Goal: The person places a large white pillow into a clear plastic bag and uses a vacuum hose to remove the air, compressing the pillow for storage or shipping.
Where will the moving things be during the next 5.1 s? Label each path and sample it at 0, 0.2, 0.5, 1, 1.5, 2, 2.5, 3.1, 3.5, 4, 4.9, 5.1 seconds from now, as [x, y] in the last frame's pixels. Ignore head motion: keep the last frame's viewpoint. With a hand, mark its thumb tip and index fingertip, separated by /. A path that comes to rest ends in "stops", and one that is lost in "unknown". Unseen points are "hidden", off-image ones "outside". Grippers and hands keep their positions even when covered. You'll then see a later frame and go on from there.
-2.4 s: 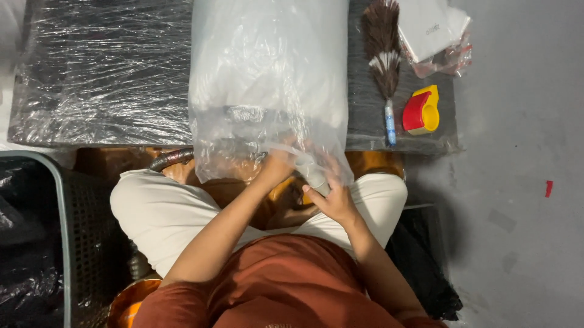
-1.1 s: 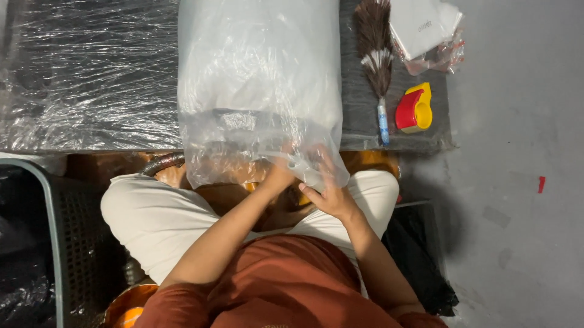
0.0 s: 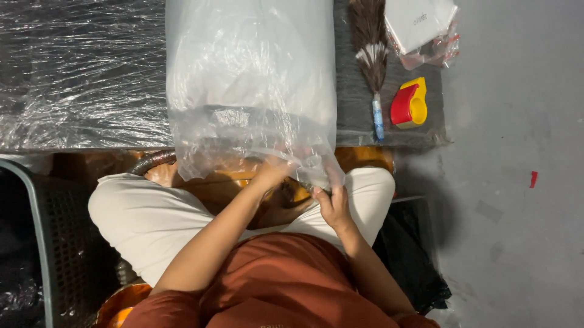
left hand: [306, 164]/[299, 149] [307, 156]/[298, 153] [305, 150]/[298, 145] [304, 154]/[301, 164] [307, 159]/[299, 150] [304, 160]/[300, 154] [306, 156]/[300, 155] [314, 155]/[299, 161] [305, 155]/[299, 151] [312, 155]/[305, 158] [307, 157]/[302, 150] [305, 162]/[300, 156]
right hand: [316, 187]/[324, 166] [316, 181]/[328, 153] [316, 175]/[330, 146] [320, 173]/[324, 142] [323, 170]/[332, 138] [325, 162]/[331, 135] [319, 166]/[331, 136] [316, 164]/[329, 144] [313, 164]/[322, 140] [311, 157]/[326, 131] [313, 159]/[330, 142] [312, 156]/[330, 138]

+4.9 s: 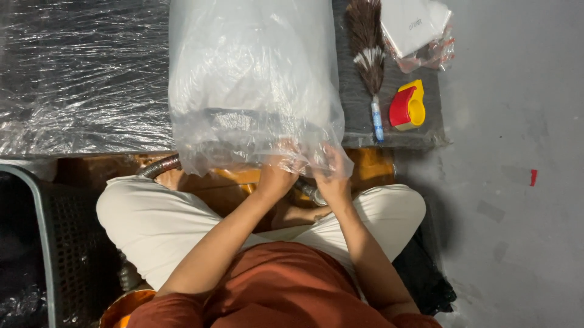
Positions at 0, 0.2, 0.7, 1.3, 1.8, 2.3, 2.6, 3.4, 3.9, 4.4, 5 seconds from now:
white pillow in clear plastic bag: [255, 78] [253, 80] [251, 82] [251, 84] [248, 82] [246, 82] [245, 84] [247, 83] [248, 83] [247, 87] [244, 86]
gray ribbed vacuum hose: [313, 192] [312, 193] [315, 193] [313, 194] [305, 190] [302, 182] [301, 181] [303, 180] [303, 181] [299, 186] [299, 185]
left hand: [303, 159]/[298, 153] [301, 164]/[296, 159] [313, 178]/[297, 161] [319, 184]/[315, 177] [305, 182]/[307, 173] [297, 180]/[301, 169] [303, 178]/[304, 170] [305, 177]/[298, 164] [307, 177]/[302, 164] [309, 181]/[309, 176] [314, 185]/[309, 182]
right hand: [308, 162]/[325, 145] [307, 158]/[325, 141] [311, 148]/[326, 143] [311, 132]/[322, 132] [304, 146]/[322, 133] [314, 146]/[320, 137] [317, 145]/[320, 141] [319, 163]/[320, 151] [380, 135]/[365, 136] [311, 152]/[311, 147] [295, 161]/[304, 155]

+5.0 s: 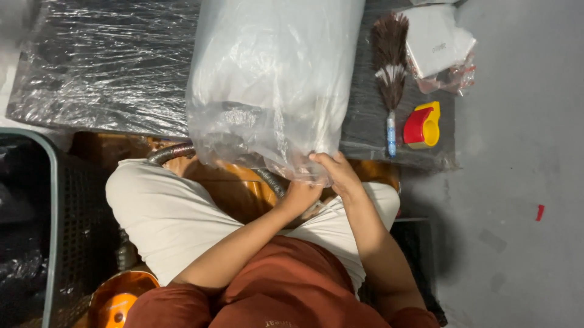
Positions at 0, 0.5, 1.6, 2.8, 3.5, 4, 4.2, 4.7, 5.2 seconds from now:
white pillow in clear plastic bag: [272, 77] [274, 76] [277, 78] [280, 75] [282, 61] [281, 54] [281, 51] [285, 55] [287, 51]
gray ribbed vacuum hose: [310, 180] [312, 193] [315, 196] [309, 197] [310, 194] [308, 195] [306, 198] [303, 198] [295, 200]
left hand: [326, 182]/[320, 179] [298, 161]/[303, 149] [261, 119]/[238, 102] [293, 170]/[296, 174] [225, 140]/[168, 129] [247, 142]/[243, 147] [248, 143]/[249, 142] [273, 151]/[265, 146] [274, 151]/[269, 146]
right hand: [311, 155]/[319, 151] [306, 151]/[315, 147] [308, 156]/[320, 142] [296, 153]/[308, 141] [295, 161]/[310, 145] [293, 162]/[307, 147] [290, 163]/[304, 149] [286, 156]/[301, 147] [281, 144]/[298, 136]

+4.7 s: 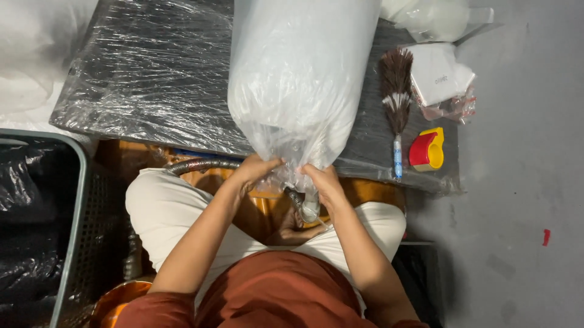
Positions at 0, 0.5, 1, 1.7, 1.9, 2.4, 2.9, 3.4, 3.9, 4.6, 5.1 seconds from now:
white pillow in clear plastic bag: [299, 77] [301, 74] [299, 74] [299, 65] [300, 62] [301, 53] [291, 53] [307, 58] [288, 68] [289, 101] [304, 54]
gray ribbed vacuum hose: [309, 210] [302, 210] [295, 211] [291, 213] [291, 213] [291, 208] [294, 210] [301, 202] [298, 208] [296, 208] [299, 204]
left hand: [284, 163]/[276, 159] [284, 163]/[279, 160] [290, 165]/[282, 156] [285, 179]/[274, 174] [278, 177]/[273, 166] [285, 172]/[263, 173] [276, 112]/[234, 108] [244, 140]/[232, 120] [113, 278]/[114, 280] outside outside
right hand: [296, 168]/[310, 161] [292, 156]/[307, 150] [287, 159]/[303, 148] [271, 161]/[294, 149] [269, 163]/[288, 150] [274, 153]/[288, 148] [277, 169]/[283, 163] [293, 158]/[298, 159] [299, 153]/[308, 162] [303, 149]/[304, 152] [301, 142]/[309, 151]

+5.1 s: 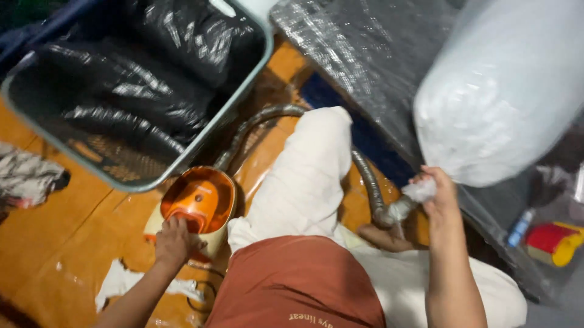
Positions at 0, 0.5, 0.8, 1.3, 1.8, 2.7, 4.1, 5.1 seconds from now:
white pillow in clear plastic bag: [502, 96] [494, 96] [511, 100] [515, 90] [504, 93] [496, 97] [492, 101] [491, 101]
gray ribbed vacuum hose: [385, 216] [390, 220] [398, 224] [397, 214] stops
left hand: [189, 234]/[181, 230] [207, 207]/[187, 198] [354, 106]/[341, 97] [512, 116]/[508, 74] [507, 111]/[503, 69] [502, 117]/[499, 77] [494, 121]/[490, 85] [490, 122]/[488, 86]
right hand: [429, 167]/[432, 180] [415, 172]/[417, 176] [411, 176]/[411, 185] [401, 180]/[399, 183] [394, 182]/[389, 184] stops

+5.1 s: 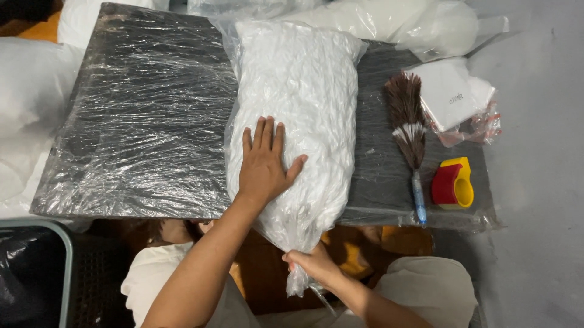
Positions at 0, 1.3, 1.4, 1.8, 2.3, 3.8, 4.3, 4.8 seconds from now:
right hand: [290, 257]/[288, 258] [289, 256]/[285, 250] [290, 256]/[285, 251] [289, 255]/[285, 249] [289, 254]/[287, 253] [289, 253]/[286, 247] stops

